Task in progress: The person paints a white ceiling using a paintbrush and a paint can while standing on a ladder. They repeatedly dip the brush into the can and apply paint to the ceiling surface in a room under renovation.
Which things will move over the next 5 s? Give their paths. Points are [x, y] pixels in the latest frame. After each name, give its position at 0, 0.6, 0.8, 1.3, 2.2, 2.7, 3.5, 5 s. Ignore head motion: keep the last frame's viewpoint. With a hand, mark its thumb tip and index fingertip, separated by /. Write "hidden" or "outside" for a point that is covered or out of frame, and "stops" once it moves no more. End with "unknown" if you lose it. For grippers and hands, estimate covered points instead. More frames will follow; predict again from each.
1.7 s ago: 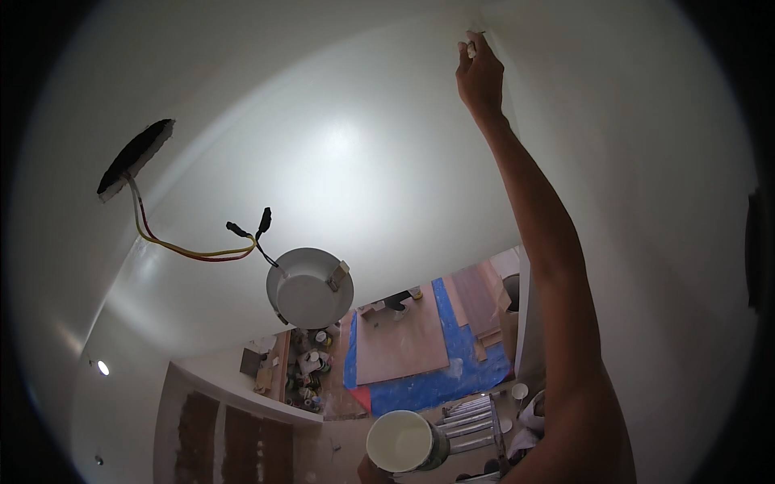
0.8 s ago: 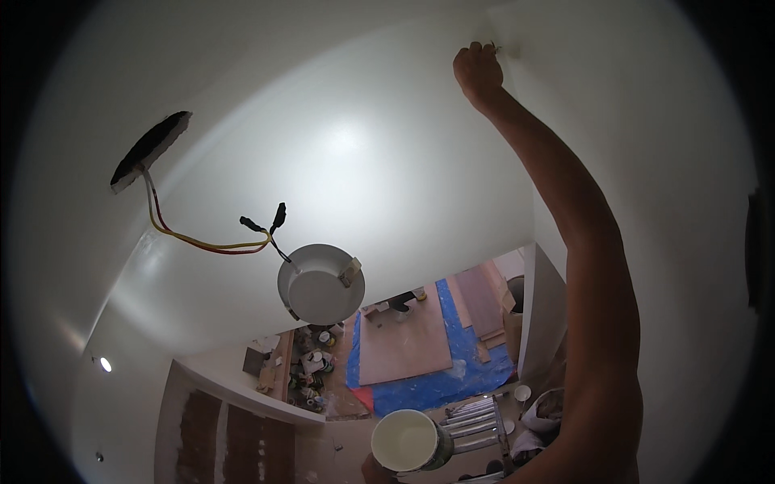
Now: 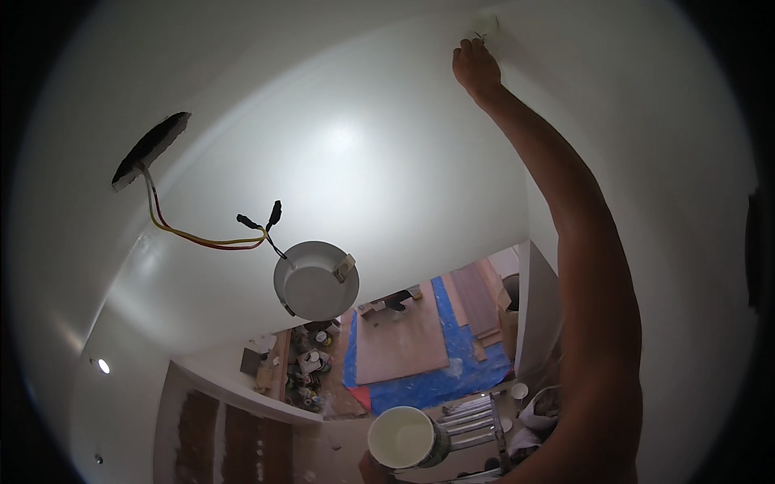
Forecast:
small paintbrush with yellow-tipped handle: [481, 36] [481, 36] [502, 48] [479, 291] [399, 434] [407, 400] [423, 380] [400, 64]
right hand: [462, 62]/[465, 57] [462, 56]/[461, 50] [482, 69]/[484, 64] [483, 300]/[480, 291] [406, 439]/[400, 434] [402, 392]/[403, 380] [412, 366]/[428, 356] [398, 67]/[400, 60]

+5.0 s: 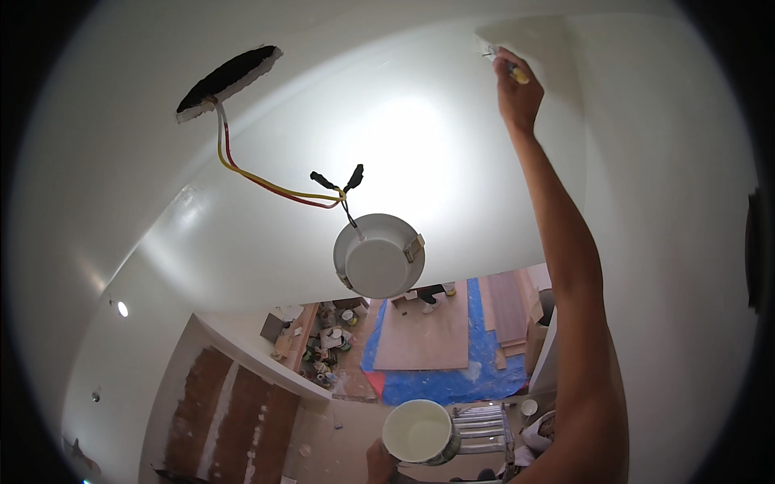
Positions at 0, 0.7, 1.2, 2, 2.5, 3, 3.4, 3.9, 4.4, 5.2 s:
small paintbrush with yellow-tipped handle: [499, 58] [433, 65] [463, 54] [541, 42] [577, 49] [567, 41] [536, 37] [497, 41] [433, 54] [436, 62]
right hand: [497, 61]/[499, 55] [436, 89]/[428, 74] [462, 72]/[458, 55] [537, 51]/[537, 38] [593, 59]/[586, 56] [575, 42]/[572, 45] [544, 34]/[543, 38] [502, 35]/[501, 43] [432, 50]/[436, 56] [444, 58]/[444, 60]

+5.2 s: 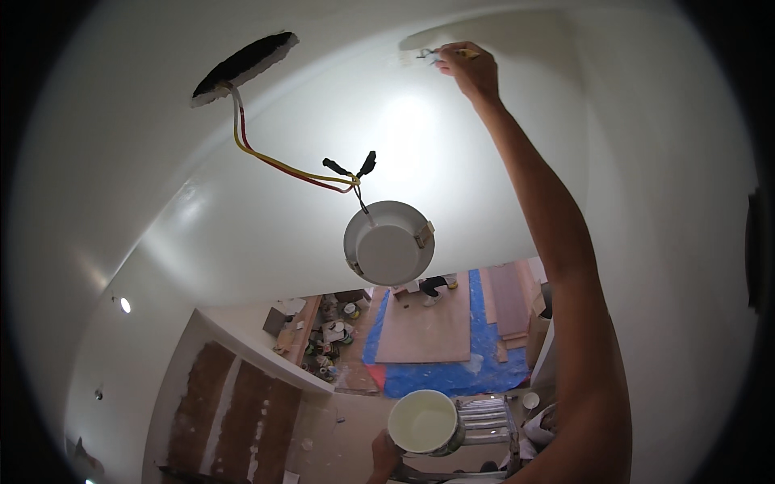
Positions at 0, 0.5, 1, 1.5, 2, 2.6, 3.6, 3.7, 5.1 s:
small paintbrush with yellow-tipped handle: [432, 56] [412, 50] [491, 29] [542, 23] [541, 50] [536, 26] [504, 43] [522, 40] [543, 356]
right hand: [440, 51]/[441, 53] [420, 44]/[420, 46] [495, 23]/[495, 24] [544, 18]/[546, 18] [518, 55]/[529, 45] [521, 26]/[526, 25] [505, 37]/[501, 39] [526, 35]/[522, 37] [565, 370]/[557, 366]

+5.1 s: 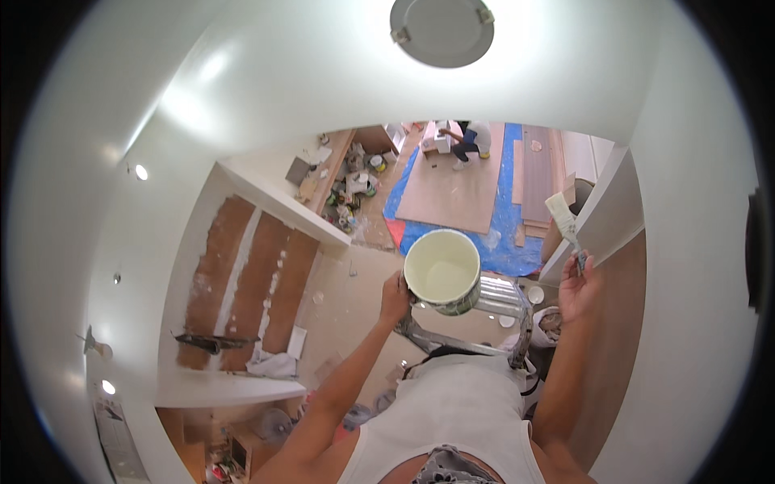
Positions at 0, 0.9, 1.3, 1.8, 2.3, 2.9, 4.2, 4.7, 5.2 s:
small paintbrush with yellow-tipped handle: [572, 234] [546, 255] [553, 258] [553, 263] [543, 257] [543, 255] [539, 255] [552, 257] [455, 234]
open paint can: [442, 271] [460, 266] stops
left hand: [404, 273]/[411, 279] [419, 270]/[425, 274] [422, 270]/[426, 272] [424, 267]/[427, 270] [427, 264]/[431, 266] [428, 264]/[430, 267] [424, 263]/[430, 267] [429, 272]/[428, 267] [418, 267]/[425, 270]
right hand: [590, 257]/[583, 250] [545, 273]/[543, 278] [551, 270]/[547, 282] [557, 271]/[549, 281] [551, 266]/[546, 278] [549, 266]/[545, 277] [546, 266]/[543, 278] [550, 260]/[546, 260] [459, 232]/[460, 219]

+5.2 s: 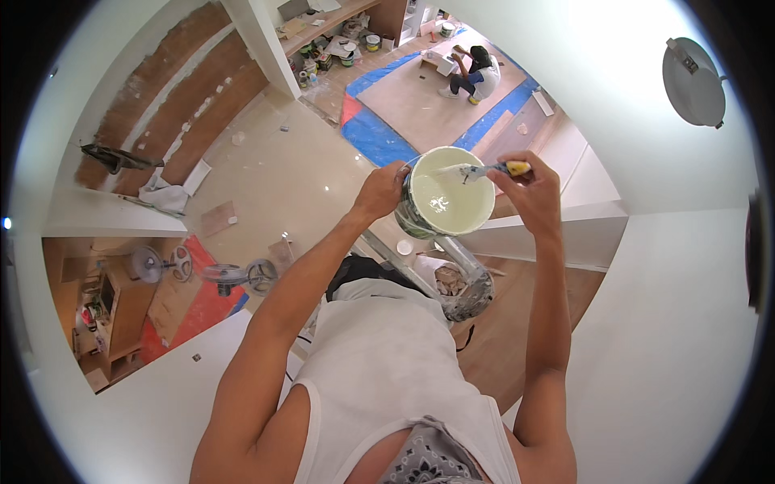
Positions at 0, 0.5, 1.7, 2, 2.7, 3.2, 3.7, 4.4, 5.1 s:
small paintbrush with yellow-tipped handle: [484, 171] [430, 180] [512, 161] [527, 176] [663, 341] [695, 413] hidden hidden hidden
right hand: [492, 173]/[499, 161] [428, 190]/[428, 181] [521, 148]/[526, 152] [537, 162]/[542, 169] [674, 357]/[671, 352] [693, 404]/[705, 402] unknown

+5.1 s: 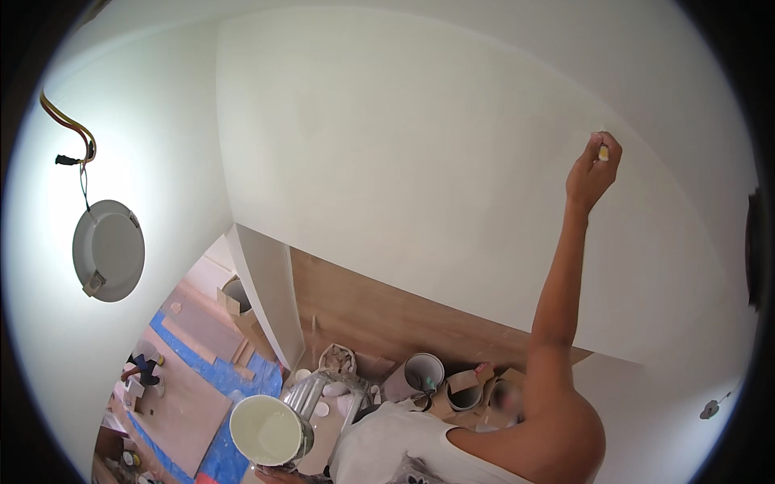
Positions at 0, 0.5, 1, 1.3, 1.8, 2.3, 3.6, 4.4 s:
small paintbrush with yellow-tipped handle: [602, 143] [496, 76] [638, 171] [515, 96] [481, 69] [661, 180] [442, 62] [268, 431]
left hand: [271, 462]/[259, 448] [270, 464]/[258, 449] [270, 452]/[257, 439] [273, 455]/[258, 441] [273, 462]/[256, 447] [270, 446]/[256, 435] [264, 465]/[254, 458] [273, 455]/[267, 447]
right hand: [593, 132]/[593, 131] [509, 70]/[498, 68] [630, 160]/[631, 155] [512, 95]/[513, 82] [486, 62]/[475, 64] [654, 173]/[654, 169] [447, 54]/[435, 55] [274, 432]/[268, 429]

